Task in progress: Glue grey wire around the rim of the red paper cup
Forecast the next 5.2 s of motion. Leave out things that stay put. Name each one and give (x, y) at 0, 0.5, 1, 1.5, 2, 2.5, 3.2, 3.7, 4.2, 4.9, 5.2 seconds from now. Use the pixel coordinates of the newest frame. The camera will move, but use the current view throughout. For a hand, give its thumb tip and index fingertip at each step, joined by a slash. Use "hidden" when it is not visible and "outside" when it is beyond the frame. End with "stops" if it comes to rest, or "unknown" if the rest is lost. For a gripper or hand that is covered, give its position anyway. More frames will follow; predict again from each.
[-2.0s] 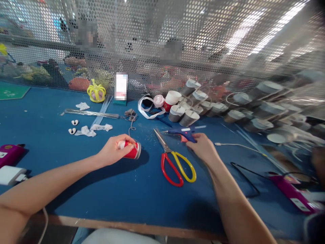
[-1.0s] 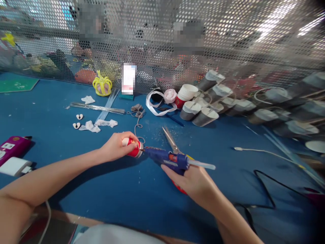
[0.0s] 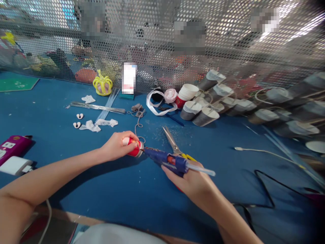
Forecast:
blue hot glue gun: (170, 162) (170, 160) (170, 160) (169, 158) (168, 154) (166, 150) (166, 150) (166, 151) (166, 152) (168, 156) (169, 157)
right hand: (164, 163)/(167, 169) (164, 162)/(165, 166) (164, 163)/(166, 166) (164, 161)/(166, 164) (165, 157)/(167, 164) (162, 155)/(165, 162) (161, 155)/(164, 160) (161, 155)/(164, 160) (162, 156)/(162, 160) (164, 159)/(170, 168) (165, 160)/(168, 166)

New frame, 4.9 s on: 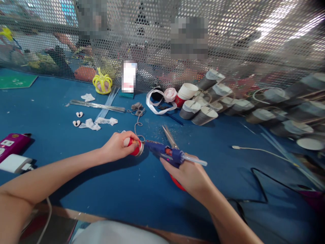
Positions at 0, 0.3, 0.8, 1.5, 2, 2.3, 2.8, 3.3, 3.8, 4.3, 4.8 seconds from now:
blue hot glue gun: (168, 154) (168, 155) (169, 158) (170, 160) (169, 156) (168, 154) (167, 151) (166, 149) (167, 152) (169, 158) (209, 134)
right hand: (164, 157)/(169, 166) (164, 158)/(167, 164) (165, 160)/(167, 166) (165, 162)/(168, 169) (165, 158)/(167, 164) (165, 156)/(168, 164) (163, 154)/(166, 160) (162, 153)/(164, 158) (164, 155)/(166, 161) (166, 161)/(167, 168) (195, 140)/(200, 142)

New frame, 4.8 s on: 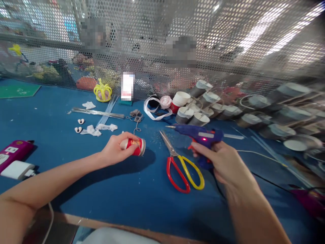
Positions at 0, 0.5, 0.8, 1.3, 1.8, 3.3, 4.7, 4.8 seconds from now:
red paper cup: (134, 146) (137, 151) (139, 155) (140, 161) (139, 162) (141, 167) stops
blue hot glue gun: (200, 137) (192, 138) (194, 143) stops
grey wire: (136, 129) (136, 129) (136, 129) (143, 135) (147, 139) (144, 138) stops
left hand: (135, 145)/(137, 141) (137, 157)/(143, 149) (139, 163)/(145, 156) (141, 164)/(146, 155) (142, 160)/(145, 151) (142, 172)/(145, 171) stops
right hand: (189, 142)/(193, 145) (190, 141)/(194, 146) (166, 139)/(155, 150) (154, 150)/(151, 151) (159, 143)/(157, 151) (149, 149)/(148, 157) (144, 152)/(141, 153) (144, 150)/(141, 151)

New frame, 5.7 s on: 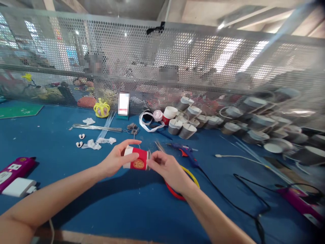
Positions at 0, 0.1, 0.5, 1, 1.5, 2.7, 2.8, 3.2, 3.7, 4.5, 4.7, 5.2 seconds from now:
red paper cup: (137, 159) (136, 158) (139, 159) (139, 164) (141, 173) (134, 164) (133, 163) (132, 160) stops
blue hot glue gun: (185, 150) (185, 150) (185, 150) (185, 150) (185, 150) (184, 150) (185, 151) (180, 140) (167, 160) (165, 167) (164, 167) (163, 170)
left hand: (141, 156)/(141, 144) (141, 154)/(141, 144) (143, 161)/(144, 153) (142, 164)/(144, 158) (141, 174)/(149, 166) (136, 162)/(138, 161) (135, 160)/(137, 159) (133, 156)/(135, 157) stops
right hand: (146, 159)/(152, 165) (145, 160)/(151, 166) (155, 148)/(155, 153) (152, 152)/(146, 159) (152, 149)/(135, 155) (189, 155)/(193, 159) (188, 159)/(193, 160) (175, 150)/(177, 150) (158, 167)/(166, 177) (157, 171)/(161, 174) (157, 171)/(160, 175) (157, 173)/(161, 178)

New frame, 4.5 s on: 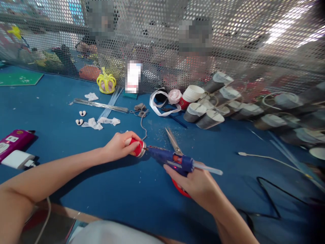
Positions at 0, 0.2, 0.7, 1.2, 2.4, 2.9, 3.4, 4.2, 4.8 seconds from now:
blue hot glue gun: (176, 161) (175, 161) (173, 165) (173, 165) (172, 166) (172, 166) (172, 161) stops
right hand: (165, 164)/(168, 166) (165, 164)/(168, 168) (164, 167)/(169, 173) (165, 166)/(169, 174) (166, 166)/(168, 173) (167, 167)/(168, 173) (167, 162)/(168, 167) stops

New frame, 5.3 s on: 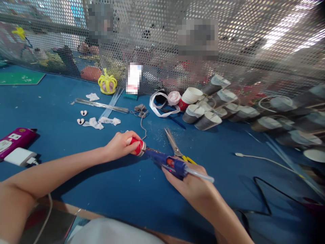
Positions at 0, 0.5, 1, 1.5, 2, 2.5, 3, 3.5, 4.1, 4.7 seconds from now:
blue hot glue gun: (170, 165) (170, 165) (170, 155) (168, 153) (169, 153) (167, 152) (171, 159) (169, 165) (212, 135) (197, 141)
right hand: (168, 166)/(168, 173) (167, 167)/(168, 173) (167, 157)/(170, 166) (165, 156)/(174, 166) (165, 156)/(173, 166) (165, 155)/(172, 165) (167, 161)/(172, 170) (166, 166)/(168, 173) (200, 140)/(203, 141) (192, 138)/(192, 142)

